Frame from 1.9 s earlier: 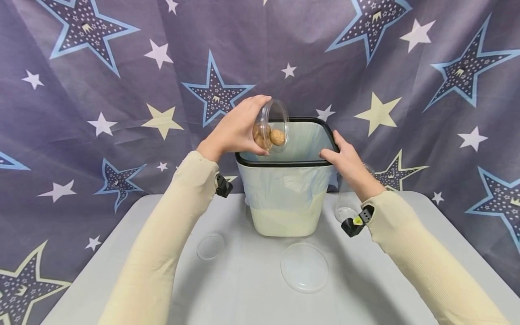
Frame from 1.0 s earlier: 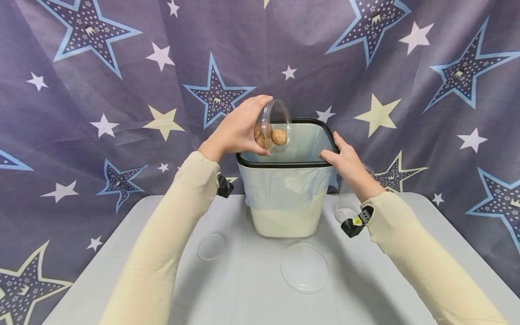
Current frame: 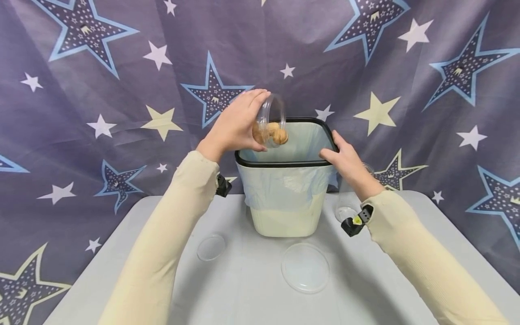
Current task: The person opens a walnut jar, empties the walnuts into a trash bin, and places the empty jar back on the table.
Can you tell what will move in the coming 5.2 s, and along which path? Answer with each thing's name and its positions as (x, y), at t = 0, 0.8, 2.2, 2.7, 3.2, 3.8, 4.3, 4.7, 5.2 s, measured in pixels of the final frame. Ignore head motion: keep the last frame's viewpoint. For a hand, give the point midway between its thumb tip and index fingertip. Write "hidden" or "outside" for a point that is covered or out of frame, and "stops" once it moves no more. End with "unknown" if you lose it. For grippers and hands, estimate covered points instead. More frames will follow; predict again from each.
walnut: (272, 129) (278, 131) (276, 133) (279, 132) (287, 143) hidden hidden hidden hidden
walnut: hidden hidden hidden hidden (265, 135) (264, 135) (262, 131) (266, 131) (276, 138)

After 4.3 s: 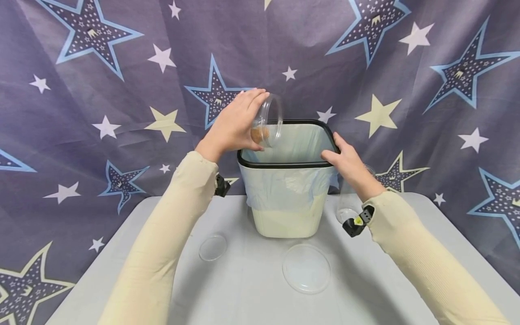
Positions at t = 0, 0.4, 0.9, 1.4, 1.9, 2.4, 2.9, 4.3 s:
walnut: (264, 133) (268, 133) (278, 140) (288, 153) hidden hidden hidden hidden
walnut: (256, 135) (257, 135) (263, 138) (266, 140) (272, 141) (271, 140) (270, 137) hidden

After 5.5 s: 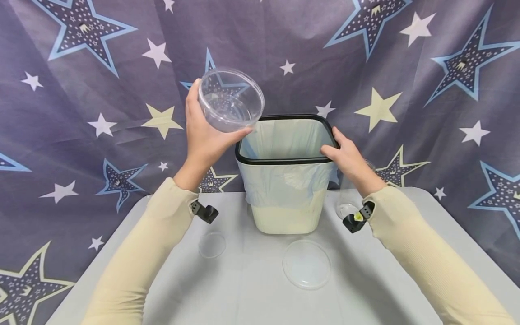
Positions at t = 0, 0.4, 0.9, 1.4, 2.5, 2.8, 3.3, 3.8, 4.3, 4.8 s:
clear plastic jar: (230, 102) (217, 119) (213, 154) (220, 199) (240, 243) (246, 251) (248, 255) (249, 258) (251, 260) (251, 262)
left hand: (222, 105) (207, 121) (200, 156) (206, 200) (225, 237) (232, 243) (235, 247) (236, 247) (238, 250) (239, 254)

